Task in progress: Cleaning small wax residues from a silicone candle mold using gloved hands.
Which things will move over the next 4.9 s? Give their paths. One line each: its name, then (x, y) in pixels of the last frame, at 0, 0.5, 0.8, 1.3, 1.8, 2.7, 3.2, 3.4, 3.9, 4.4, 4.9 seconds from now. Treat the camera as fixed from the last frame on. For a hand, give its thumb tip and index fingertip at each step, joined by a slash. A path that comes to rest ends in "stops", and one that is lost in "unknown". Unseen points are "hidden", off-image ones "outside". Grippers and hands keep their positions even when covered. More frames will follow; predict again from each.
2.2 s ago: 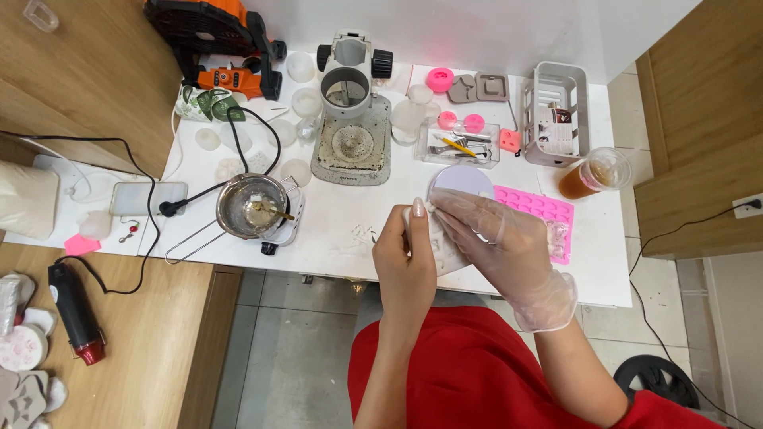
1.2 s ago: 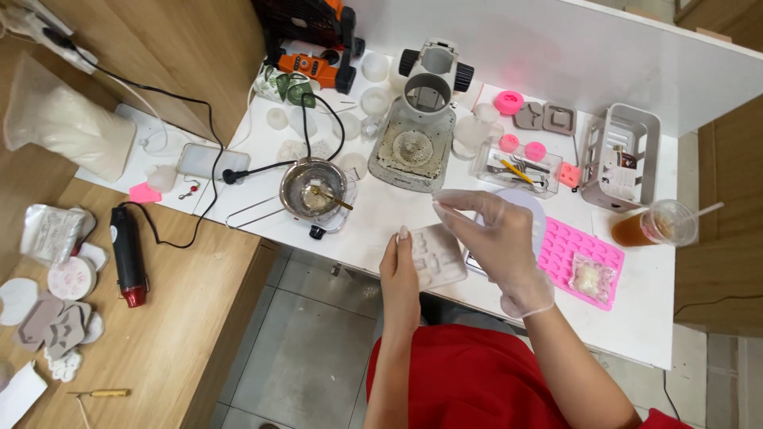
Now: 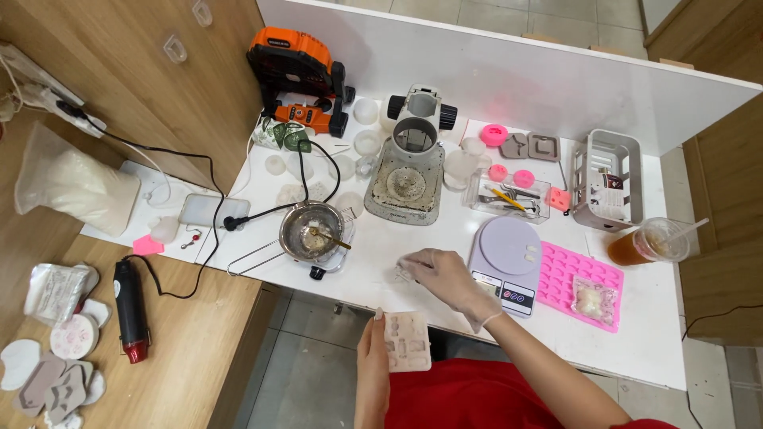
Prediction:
white silicone candle mold: (405, 341) (488, 289) (514, 291) (531, 296) (532, 296) (533, 306) (543, 318) (546, 322) (552, 328) (541, 319) (527, 307)
left hand: (379, 318)/(380, 322) (460, 272)/(470, 255) (480, 269)/(485, 262) (509, 260)/(515, 278) (514, 265)/(525, 280) (526, 273)/(539, 279) (541, 288)/(551, 302) (547, 293)/(553, 306) (557, 300)/(561, 315) (547, 292)/(551, 304) (526, 277)/(536, 292)
right hand: (407, 267)/(407, 265) (504, 257)/(479, 249) (533, 261)/(512, 249) (559, 271)/(551, 251) (564, 278)/(557, 259) (550, 282)/(560, 262) (559, 300)/(565, 282) (560, 315)/(557, 278) (571, 322)/(568, 303) (552, 311)/(556, 288) (548, 297)/(547, 275)

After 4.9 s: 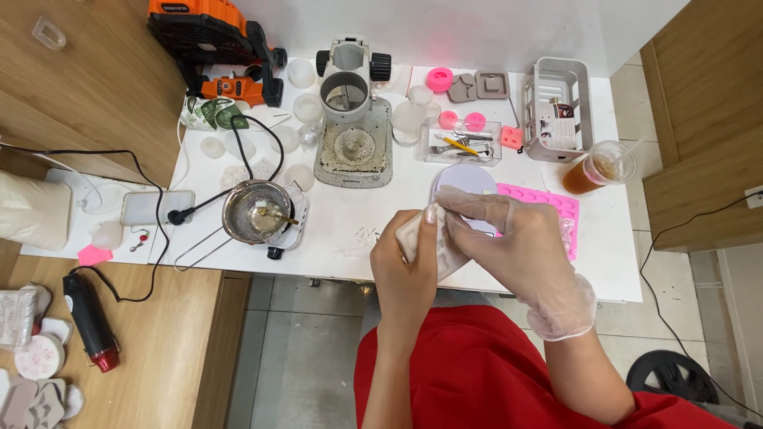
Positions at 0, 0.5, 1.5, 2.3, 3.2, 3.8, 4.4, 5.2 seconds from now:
white silicone candle mold: (434, 243) (428, 241) (409, 236) (309, 255) (287, 260) (332, 253) (331, 255) (236, 204)
left hand: (427, 214)/(441, 226) (418, 209)/(434, 224) (382, 209)/(402, 225) (275, 239)/(278, 233) (267, 250)/(284, 240) (320, 233)/(337, 235) (319, 234)/(333, 238) (218, 185)/(231, 195)
right hand: (454, 229)/(452, 207) (445, 226)/(437, 209) (464, 186)/(453, 184) (308, 210)/(311, 202) (294, 229)/(280, 221) (345, 241)/(341, 232) (342, 236)/(336, 229) (236, 187)/(241, 184)

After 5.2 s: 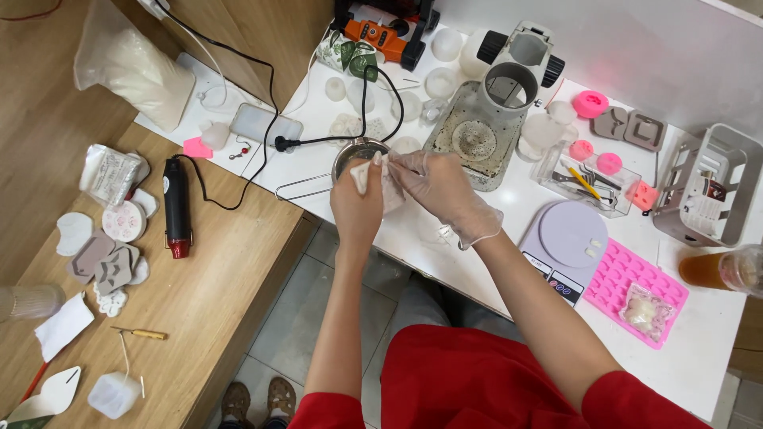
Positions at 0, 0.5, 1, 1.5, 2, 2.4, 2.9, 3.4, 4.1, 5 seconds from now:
white silicone candle mold: (380, 184) (379, 185) (374, 187) (371, 189) (365, 187) (354, 189) (344, 187) (341, 186) (351, 195) (511, 290)
left hand: (376, 160)/(380, 173) (379, 165)/(379, 173) (370, 168)/(370, 174) (364, 168)/(365, 178) (352, 165)/(357, 183) (340, 166)/(347, 188) (331, 166)/(337, 183) (328, 163)/(335, 179) (339, 172)/(346, 187) (481, 254)/(486, 243)
right hand: (388, 168)/(390, 164) (382, 171)/(386, 170) (381, 174)/(385, 171) (375, 176)/(379, 170) (379, 169)/(377, 164) (380, 163)/(380, 157) (369, 166)/(368, 156) (367, 164)/(363, 152) (364, 157)/(362, 150) (538, 259)/(545, 218)

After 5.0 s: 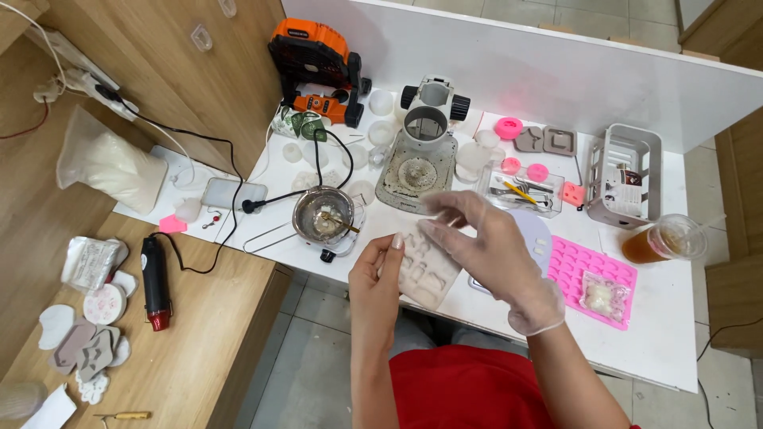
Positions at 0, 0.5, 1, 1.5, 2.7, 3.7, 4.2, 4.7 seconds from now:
white silicone candle mold: (423, 267) (438, 252) (428, 250) (345, 220) (301, 217) (510, 212) (568, 254) (570, 267)
left hand: (398, 246)/(405, 238) (419, 232)/(424, 225) (412, 231)/(416, 224) (328, 205)/(330, 201) (273, 215)/(277, 212) (483, 211)/(479, 197) (536, 246)/(525, 219) (536, 265)/(529, 224)
right hand: (427, 233)/(426, 202) (443, 231)/(441, 221) (425, 231)/(424, 225) (347, 199)/(343, 192) (315, 208)/(314, 200) (530, 199)/(538, 162) (584, 233)/(590, 192) (583, 242)/(571, 205)

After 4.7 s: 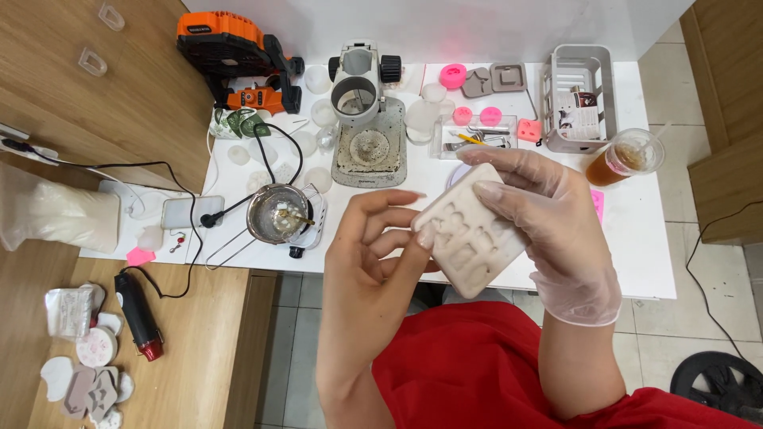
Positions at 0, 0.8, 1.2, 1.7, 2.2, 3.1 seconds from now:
white silicone candle mold: (472, 230) (432, 211) (412, 224) (390, 231) (375, 244) (291, 229)
left hand: (427, 241)/(412, 197) (401, 213)/(411, 204) (386, 218)/(400, 209) (373, 227)/(382, 216) (362, 234)/(365, 223) (270, 212)/(283, 217)
right hand: (486, 197)/(471, 157) (461, 187)/(457, 149) (429, 203)/(432, 182) (398, 236)/(396, 193) (387, 231)/(375, 197) (299, 211)/(297, 201)

